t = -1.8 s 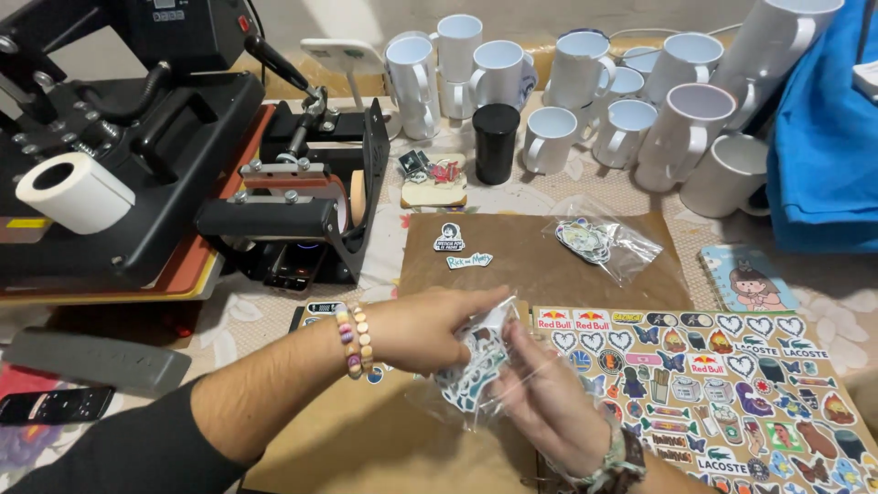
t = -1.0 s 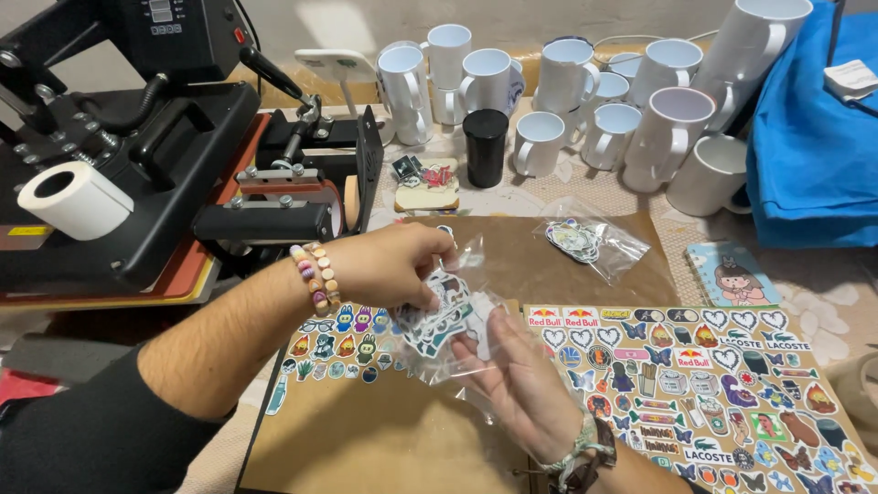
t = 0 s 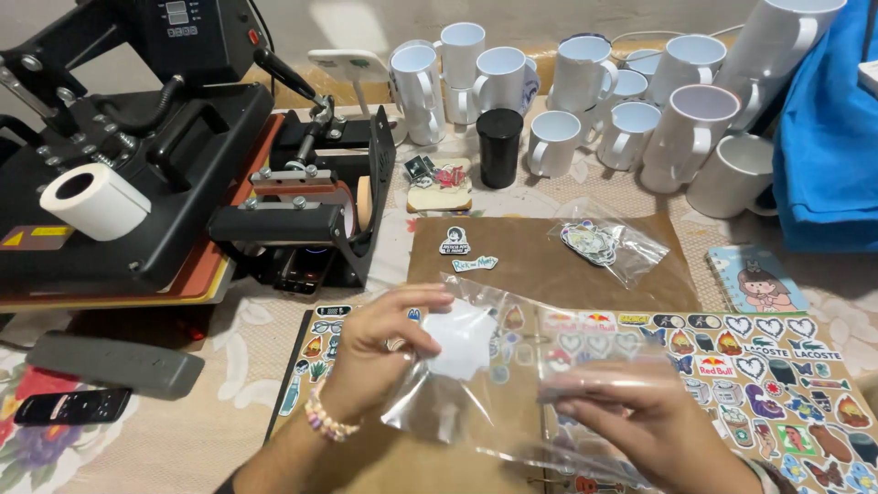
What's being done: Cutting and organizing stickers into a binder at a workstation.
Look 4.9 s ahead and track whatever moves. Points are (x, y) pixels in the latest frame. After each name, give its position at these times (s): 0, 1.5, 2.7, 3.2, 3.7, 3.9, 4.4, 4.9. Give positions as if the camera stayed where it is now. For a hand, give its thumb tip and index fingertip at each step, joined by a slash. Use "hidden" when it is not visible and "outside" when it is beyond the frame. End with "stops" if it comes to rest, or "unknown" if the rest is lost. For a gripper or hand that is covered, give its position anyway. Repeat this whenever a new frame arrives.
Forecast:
clear plastic bag of stickers: (473, 368) (591, 231) stops
small stack of stickers: hidden (668, 306) (471, 417) stops
roll of packing tape: hidden outside outside outside (584, 410) (589, 422) (583, 430) (560, 434)
left hand: (429, 347)/(434, 347) (560, 241)/(527, 198) (422, 378)/(426, 368) (412, 369)/(416, 358) (548, 454)/(546, 391) (559, 486)/(556, 385) (543, 492)/(552, 388) (514, 424)/(514, 419)
right hand: (563, 408)/(545, 390) (674, 318)/(654, 305) outside outside (580, 479)/(567, 442) (609, 460)/(587, 440) (603, 489)/(576, 463) (588, 488)/(559, 474)

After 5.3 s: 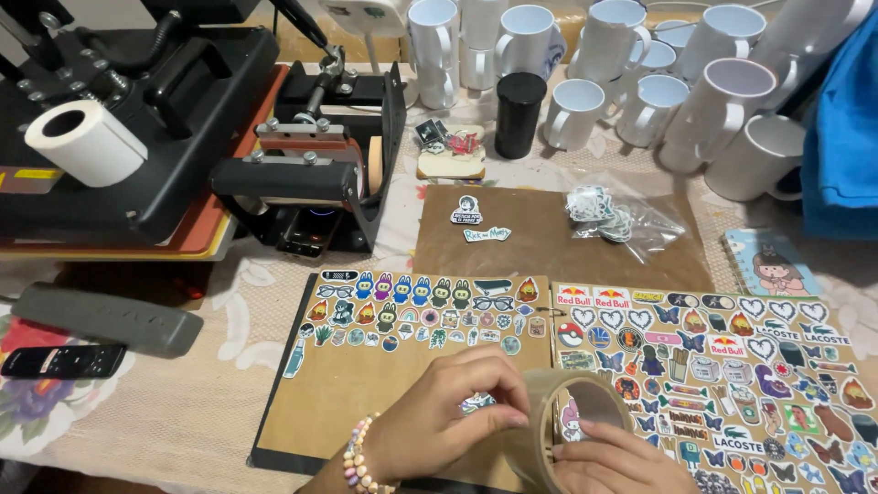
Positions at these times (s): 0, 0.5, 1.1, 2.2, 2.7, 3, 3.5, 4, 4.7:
roll of packing tape: (565, 429) (560, 433) (558, 425) (573, 420) (572, 418) (570, 417) (567, 378) (556, 388) (664, 400)
left hand: (528, 415)/(523, 410) (516, 409)/(511, 413) (518, 405)/(531, 392) (524, 385)/(539, 364) (525, 375)/(528, 381) (515, 386)/(520, 388) (528, 337)/(513, 338) (540, 307)/(540, 313) (536, 364)/(560, 352)
right hand: (578, 489)/(555, 474) (572, 489)/(550, 473) (571, 473)/(551, 466) (584, 471)/(562, 467) (537, 481)/(564, 467) (537, 475)/(568, 464) (553, 415)/(565, 413) (514, 418)/(538, 373) (856, 343)/(869, 336)

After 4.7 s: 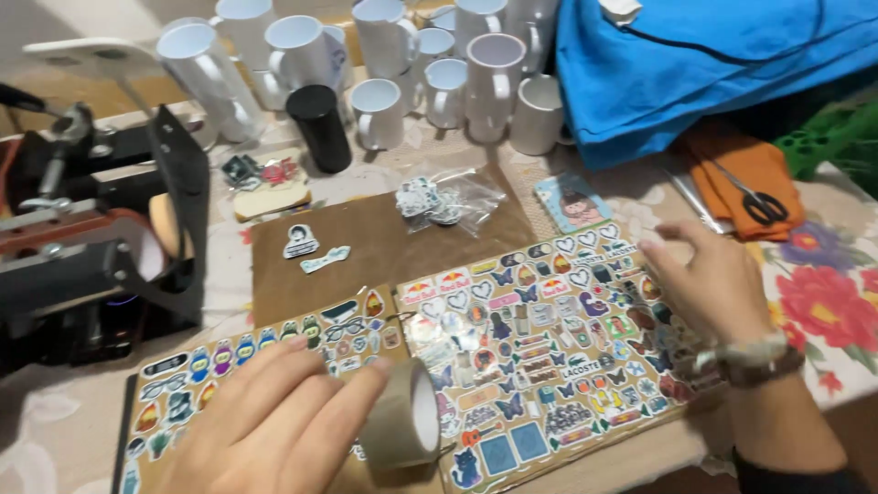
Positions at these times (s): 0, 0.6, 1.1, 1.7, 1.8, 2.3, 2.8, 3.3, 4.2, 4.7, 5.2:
roll of packing tape: (399, 414) (395, 418) (404, 412) (419, 411) stops
black-handled scissors: (752, 198) (750, 196) (739, 216) (531, 354) (521, 353) (500, 347) (497, 350) (500, 353) (515, 322) stops
strip of clear tape: hidden hidden hidden hidden hidden hidden hidden hidden (137, 282) (151, 265) (155, 269)
left hand: (342, 399)/(374, 371) (344, 426)/(343, 438) (362, 396)/(357, 406) (418, 347)/(386, 355) (416, 346)/(394, 354) (413, 342)/(399, 346) (416, 344)/(400, 348) (416, 342)/(401, 345) (136, 268)/(115, 280) (168, 239)/(150, 239) (165, 254)/(160, 226)
right hand: (650, 247)/(659, 237) (766, 205)/(756, 187) (744, 235)/(748, 214) (573, 405)/(540, 336) (561, 403)/(532, 335) (540, 394)/(513, 336) (531, 390)/(511, 348) (532, 386)/(509, 352) (550, 356)/(521, 313) (553, 352)/(525, 309) (551, 354)/(524, 317)

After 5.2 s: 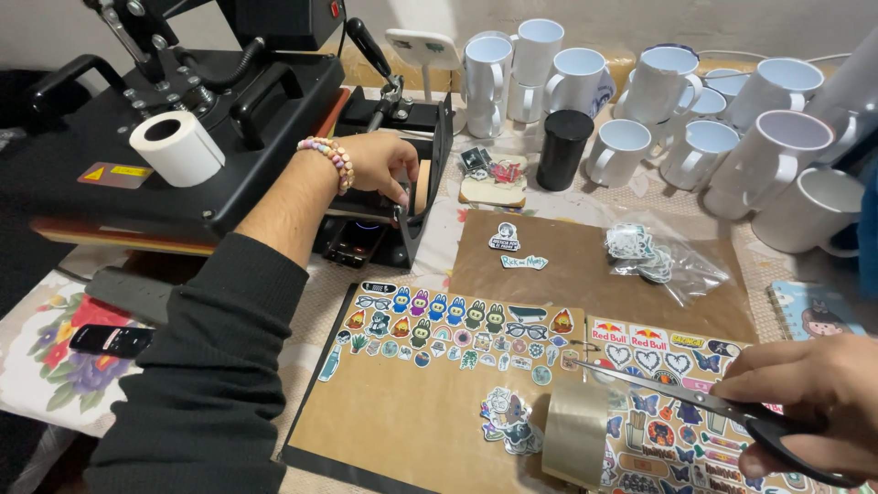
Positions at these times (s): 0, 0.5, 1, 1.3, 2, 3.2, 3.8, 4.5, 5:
black-handled scissors: (724, 408) (726, 410) (700, 397) (702, 396) (764, 428) (702, 415) (692, 402) stops
strip of clear tape: hidden hidden hidden hidden hidden hidden (494, 295) (397, 220) (398, 220)
left hand: (404, 206)/(409, 183) (407, 204)/(399, 171) (606, 416)/(614, 345) (613, 394)/(610, 369) (616, 377)/(601, 364) (615, 379)/(598, 369) (487, 295)/(479, 293) (401, 228)/(387, 239) (405, 230)/(371, 236)
right hand: (737, 464)/(710, 409) (729, 460)/(711, 402) (723, 446)/(700, 398) (733, 435)/(716, 394) outside/(764, 421) (701, 479)/(683, 428) (703, 467)/(691, 413) stops

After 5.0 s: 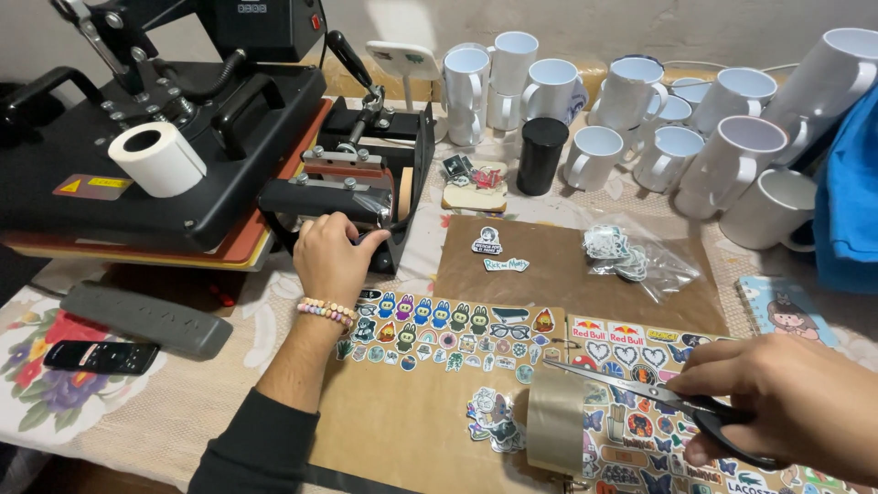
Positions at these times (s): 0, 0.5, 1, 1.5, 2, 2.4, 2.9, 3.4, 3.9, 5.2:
black-handled scissors: (672, 398) (663, 393) (668, 387) (713, 411) (659, 402) (656, 402) (661, 404) (667, 399) (665, 396) (657, 402)
strip of clear tape: hidden hidden hidden hidden hidden hidden hidden (487, 314) (387, 240) (392, 249)
left hand: (389, 237)/(355, 244) (566, 399)/(568, 365) (567, 383)/(565, 373) (578, 377)/(572, 374) (579, 380)/(567, 378) (578, 377)/(566, 376) (578, 376)/(566, 375) (478, 311)/(471, 312) (391, 256)/(382, 263) (560, 397)/(563, 382)
right hand: (684, 455)/(674, 405) (688, 436)/(674, 390) (702, 392)/(699, 365) (725, 475)/(712, 409) (668, 469)/(659, 416) (669, 467)/(655, 414) (668, 462)/(656, 413) (675, 451)/(659, 404) (671, 449)/(652, 402) (675, 435)/(661, 405)

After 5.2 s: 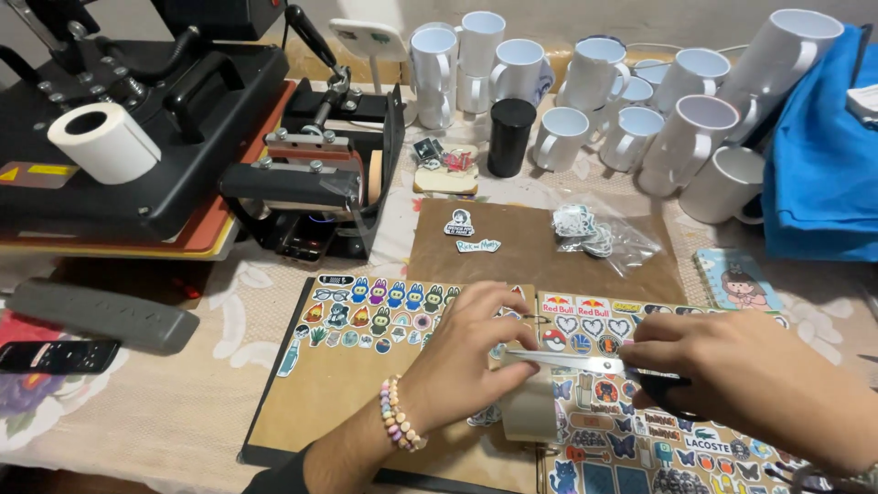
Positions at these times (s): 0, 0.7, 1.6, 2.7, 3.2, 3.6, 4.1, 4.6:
roll of packing tape: (530, 405) (532, 403) (525, 383) (523, 394) stops
black-handled scissors: (620, 366) (703, 392) (560, 389) (633, 355) (616, 354) (612, 355) (617, 362) (622, 356)
strip of clear tape: hidden hidden hidden hidden hidden hidden (551, 325) (380, 257)
left hand: (529, 366)/(532, 351) (540, 359)/(539, 362) (536, 328)/(530, 335) (542, 338)/(540, 340) (542, 336)/(538, 337) (541, 334)/(537, 337) (537, 322)/(535, 322) (380, 262)/(372, 265)
right hand: (637, 395)/(624, 369) (633, 409)/(651, 362) (524, 402)/(544, 408) (641, 430)/(651, 377) (620, 430)/(634, 373) (617, 431)/(639, 370) (624, 428)/(648, 369) (633, 418)/(652, 364)

